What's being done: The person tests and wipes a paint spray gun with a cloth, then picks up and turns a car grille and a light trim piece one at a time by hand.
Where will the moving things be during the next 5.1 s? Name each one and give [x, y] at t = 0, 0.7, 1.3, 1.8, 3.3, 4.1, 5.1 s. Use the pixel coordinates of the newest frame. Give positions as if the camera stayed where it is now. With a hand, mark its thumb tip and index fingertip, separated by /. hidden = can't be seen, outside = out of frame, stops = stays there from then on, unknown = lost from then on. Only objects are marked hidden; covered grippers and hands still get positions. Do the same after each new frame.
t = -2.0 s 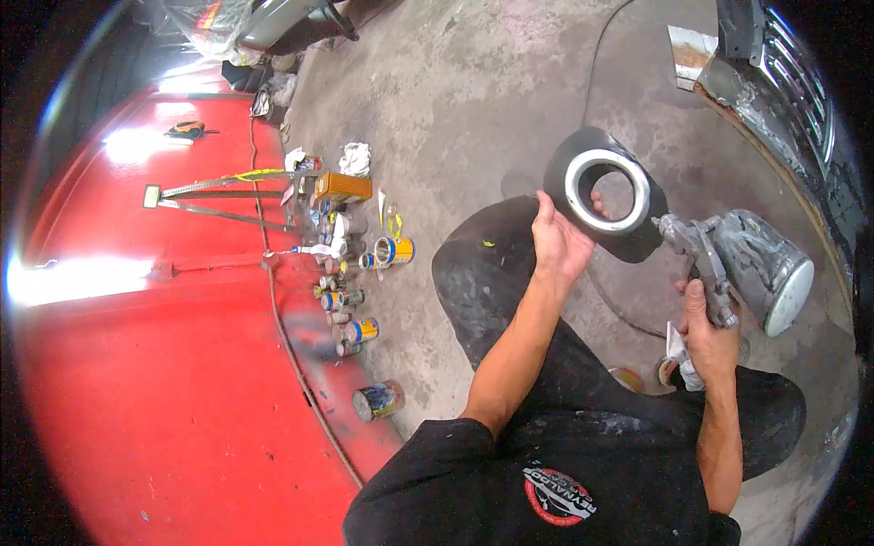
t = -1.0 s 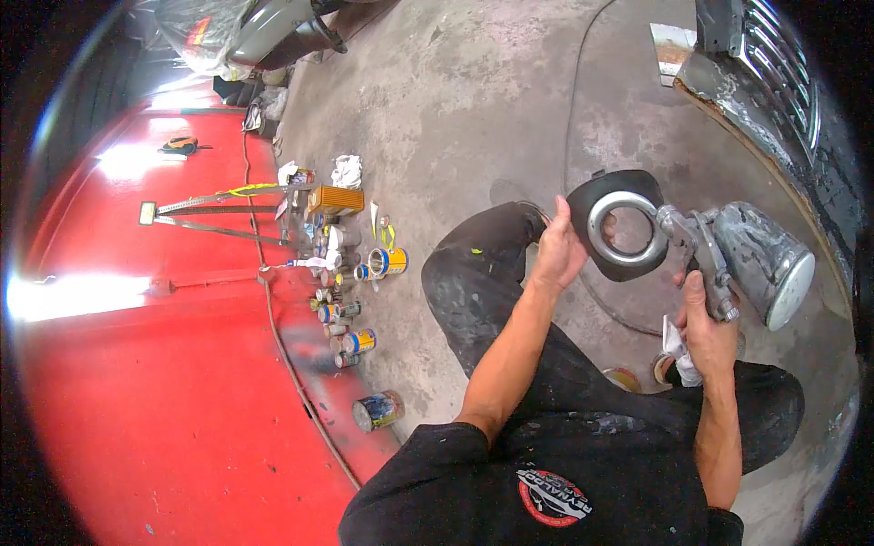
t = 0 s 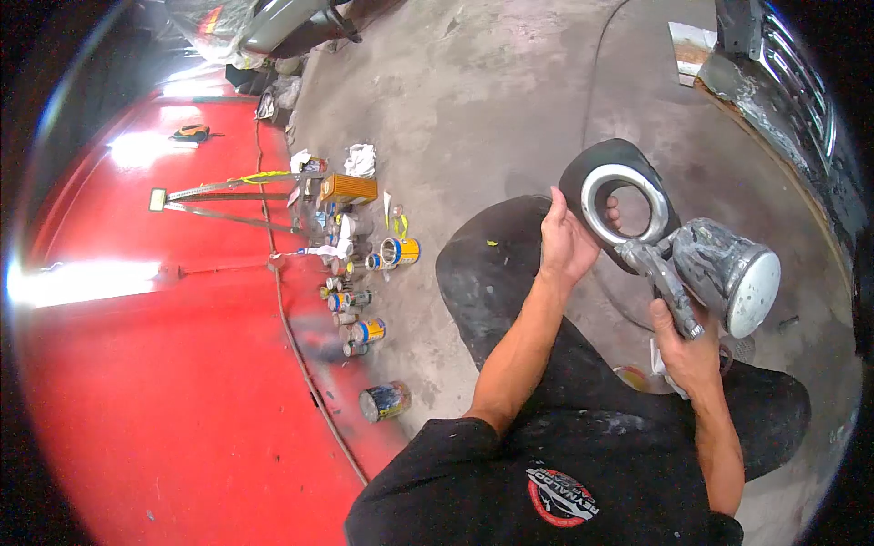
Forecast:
black fog light trim with chrome ring: [620, 203] [621, 211] [607, 219] [600, 230] [548, 264] [525, 265] [568, 245]
metal paint spray gun with cup: [698, 276] [744, 270] [738, 273] [736, 277] [708, 289] [663, 309] [716, 282]
left hand: [550, 186]/[602, 181] [555, 188]/[602, 182] [549, 184]/[594, 187] [548, 185]/[590, 188] [556, 187]/[569, 223] [540, 188]/[551, 236] [539, 183]/[565, 208]
right hand: [656, 303]/[664, 285] [705, 282]/[696, 290] [701, 297]/[691, 302] [698, 307]/[691, 305] [687, 334]/[680, 336] [642, 371]/[641, 336] [707, 320]/[690, 310]

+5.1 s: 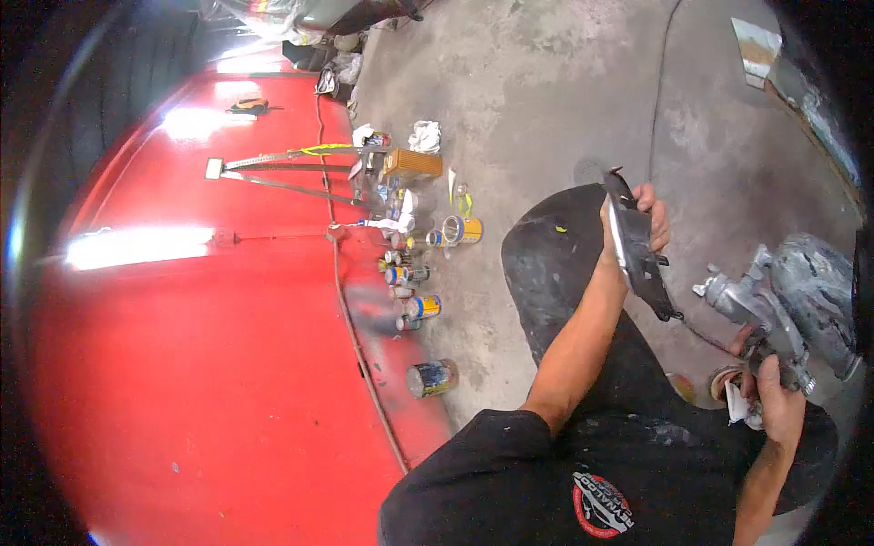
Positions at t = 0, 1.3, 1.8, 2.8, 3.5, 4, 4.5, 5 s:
black fog light trim with chrome ring: [638, 247] [658, 231] [667, 216] [671, 213] [685, 205] [694, 217] [676, 193] [680, 194]
metal paint spray gun with cup: [782, 314] [797, 313] [792, 306] [792, 302] [756, 302] [762, 303] [812, 294] [798, 286]
left hand: [612, 177]/[638, 207] [617, 186]/[657, 199] [614, 192]/[651, 188] [613, 188]/[652, 187] [617, 181]/[663, 181] [630, 175]/[679, 185] [604, 171]/[653, 174] [616, 167]/[663, 191]
right hand: [769, 355]/[752, 338] [760, 343]/[751, 345] [755, 330]/[749, 331] [753, 321]/[749, 323] [713, 331]/[726, 316] [715, 334]/[728, 315] [778, 301]/[764, 314] [760, 304]/[754, 313]

